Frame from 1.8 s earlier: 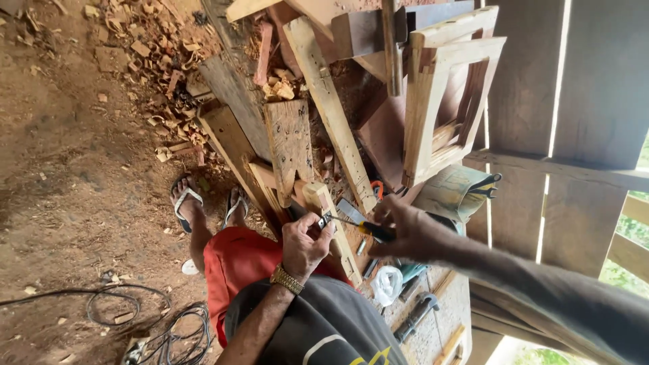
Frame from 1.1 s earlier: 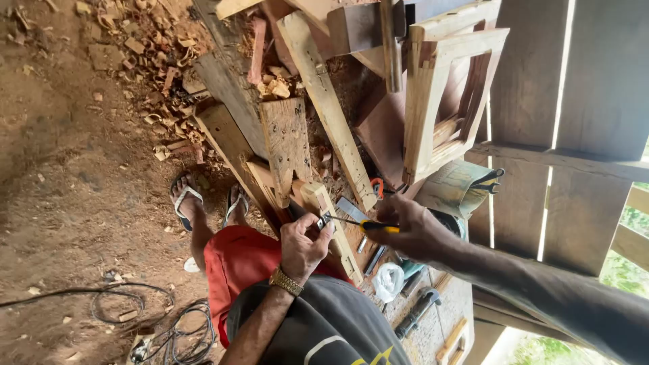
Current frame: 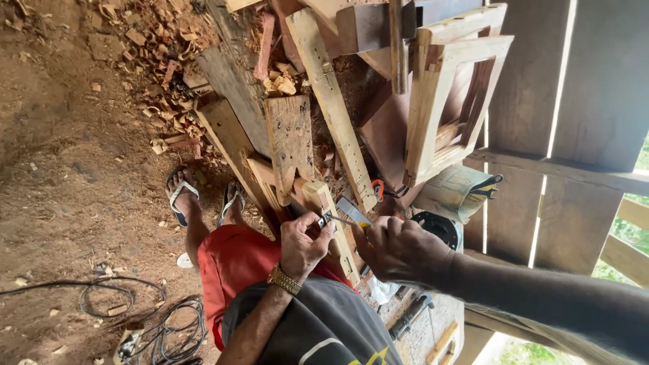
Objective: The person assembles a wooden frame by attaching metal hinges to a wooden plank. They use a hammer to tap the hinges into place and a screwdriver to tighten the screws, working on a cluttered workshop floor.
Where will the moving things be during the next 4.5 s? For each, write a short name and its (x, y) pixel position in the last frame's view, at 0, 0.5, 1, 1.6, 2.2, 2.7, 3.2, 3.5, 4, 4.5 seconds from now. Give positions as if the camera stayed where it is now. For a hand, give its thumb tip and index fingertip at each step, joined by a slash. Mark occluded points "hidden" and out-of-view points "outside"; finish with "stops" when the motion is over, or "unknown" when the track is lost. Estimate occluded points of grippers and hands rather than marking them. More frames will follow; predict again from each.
right hand: (374, 240)/(360, 217) (374, 243)/(369, 228) (380, 224)/(363, 209) (384, 246)/(366, 224) (391, 258)/(368, 233) (367, 237)/(364, 233) (373, 246)/(350, 221) (361, 232)/(361, 230) (373, 244)/(355, 224) (369, 243)/(367, 227)

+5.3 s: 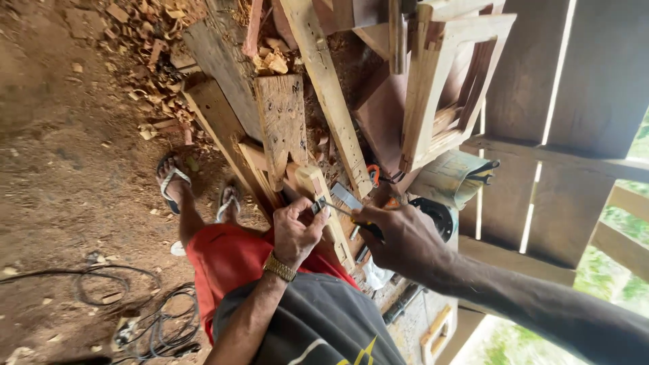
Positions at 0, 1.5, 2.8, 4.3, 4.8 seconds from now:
yellow and black screwdriver: (359, 218) (343, 195) (343, 205) (367, 202) (356, 252)
small metal hinge: (318, 205) (307, 196) (312, 203) (324, 206) (322, 204)
left hand: (326, 207)/(322, 212) (313, 201)/(303, 211) (311, 207)/(302, 206) (313, 205)/(323, 199) (310, 208)/(320, 200)
right hand: (360, 227)/(352, 220) (332, 208)/(329, 197) (330, 220)/(338, 205) (349, 224)/(364, 196) (357, 264)/(364, 247)

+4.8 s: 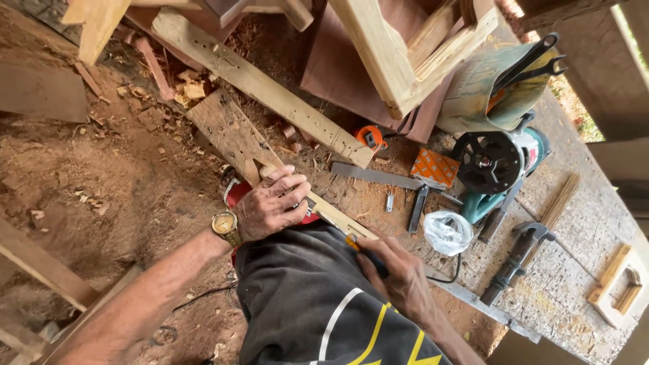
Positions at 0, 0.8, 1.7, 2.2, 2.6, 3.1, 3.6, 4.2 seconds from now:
yellow and black screwdriver: (357, 245) (375, 222) (341, 205) (343, 204) (354, 207) (368, 256) (365, 245) (367, 226)
small metal hinge: (308, 206) (313, 221) (332, 220) (334, 220) (332, 219) (333, 217) (334, 215) (335, 211)
left hand: (297, 213)/(303, 203) (306, 220)/(309, 214) (321, 223)/(332, 216) (324, 227)/(333, 216) (321, 225)/(328, 215) (323, 216)/(327, 216) (324, 217)/(329, 215) (330, 212)/(331, 213)
right hand: (362, 257)/(364, 238) (365, 246)/(365, 229) (337, 232)/(337, 226) (336, 231)/(337, 224) (344, 239)/(353, 224) (370, 275)/(373, 252) (370, 266)/(369, 244) (383, 246)/(375, 235)

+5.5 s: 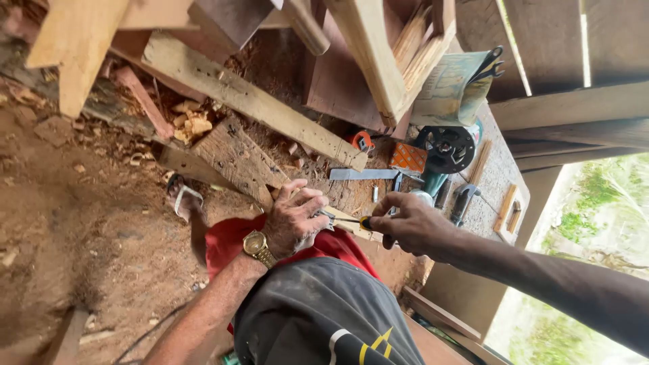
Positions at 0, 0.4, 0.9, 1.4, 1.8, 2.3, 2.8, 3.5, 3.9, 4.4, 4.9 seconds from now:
yellow and black screwdriver: (367, 222) (363, 230) (359, 231) (365, 233) (357, 225) (360, 225) (365, 224) (366, 225) (353, 230) (363, 232) (363, 221)
right hand: (372, 226)/(374, 222) (371, 244)/(367, 225) (364, 257)/(364, 235) (372, 239)/(373, 225) (372, 232)/(373, 220) (374, 242)/(370, 223) (365, 218)/(366, 214) (367, 223)/(370, 217) (381, 238)/(361, 221) (365, 238)/(368, 231) (366, 222)/(368, 223)

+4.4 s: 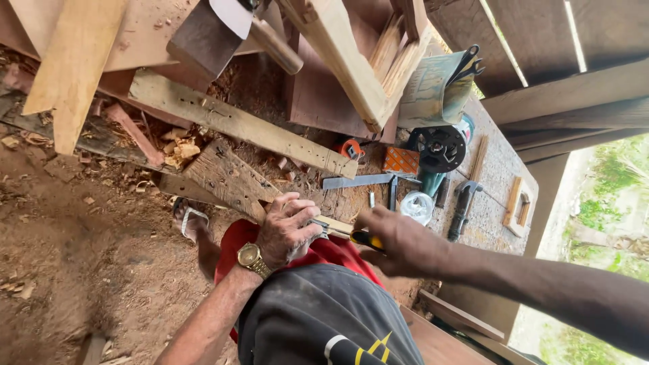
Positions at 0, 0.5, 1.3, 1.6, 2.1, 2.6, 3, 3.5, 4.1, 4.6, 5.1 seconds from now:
yellow and black screwdriver: (359, 236) (359, 225) (358, 234) (435, 182) (425, 237) (424, 233) (412, 229) (417, 220) (428, 206) (425, 201) (423, 200)
small metal hinge: (320, 227) (321, 226) (319, 230) (313, 226) (292, 223) stops
small orange box of screws: (402, 161) (402, 161) (402, 161) (402, 161) (402, 161) (402, 161) (402, 161) (402, 161) (402, 161) (383, 148) hidden
left hand: (313, 227)/(315, 229) (312, 228)/(312, 228) (309, 227)/(315, 216) (309, 225)/(309, 220) (301, 229)/(275, 207) (279, 268)/(266, 265) (300, 277)/(284, 275) (378, 236)/(372, 235) (365, 179)/(356, 173) (378, 162)/(373, 157) (368, 167)/(365, 166)
right hand: (361, 242)/(364, 235) (361, 226)/(364, 227) (363, 234)/(358, 233) (430, 201)/(432, 176) (423, 241)/(418, 226) (412, 239)/(413, 225) (400, 231)/(400, 229) (407, 220)/(406, 214) (421, 203)/(420, 198) (417, 199)/(425, 194) (413, 198)/(421, 193)

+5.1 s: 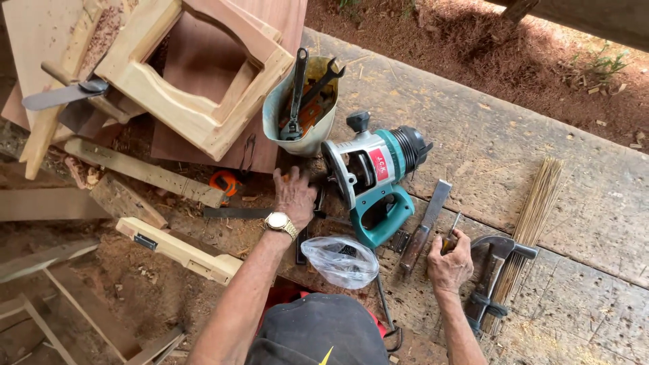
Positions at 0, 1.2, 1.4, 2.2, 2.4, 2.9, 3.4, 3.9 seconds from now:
yellow and black screwdriver: (449, 239) (433, 249) stops
small orange box of screws: hidden (314, 195) (308, 193) (291, 189) (295, 191) (307, 198) stops
left hand: (309, 203)/(310, 202) (308, 194)/(303, 189) (300, 196)/(296, 193) (320, 193)/(321, 190) (307, 185)/(311, 184) (268, 252)/(264, 251) (267, 283)/(259, 268) (306, 293)/(296, 268)
right hand: (438, 237)/(455, 230) (325, 225)/(329, 212) (323, 226)/(328, 207) (296, 238)/(299, 227) (311, 238)/(309, 220) (288, 266)/(285, 268) (286, 288)/(279, 277) (326, 279)/(322, 278)

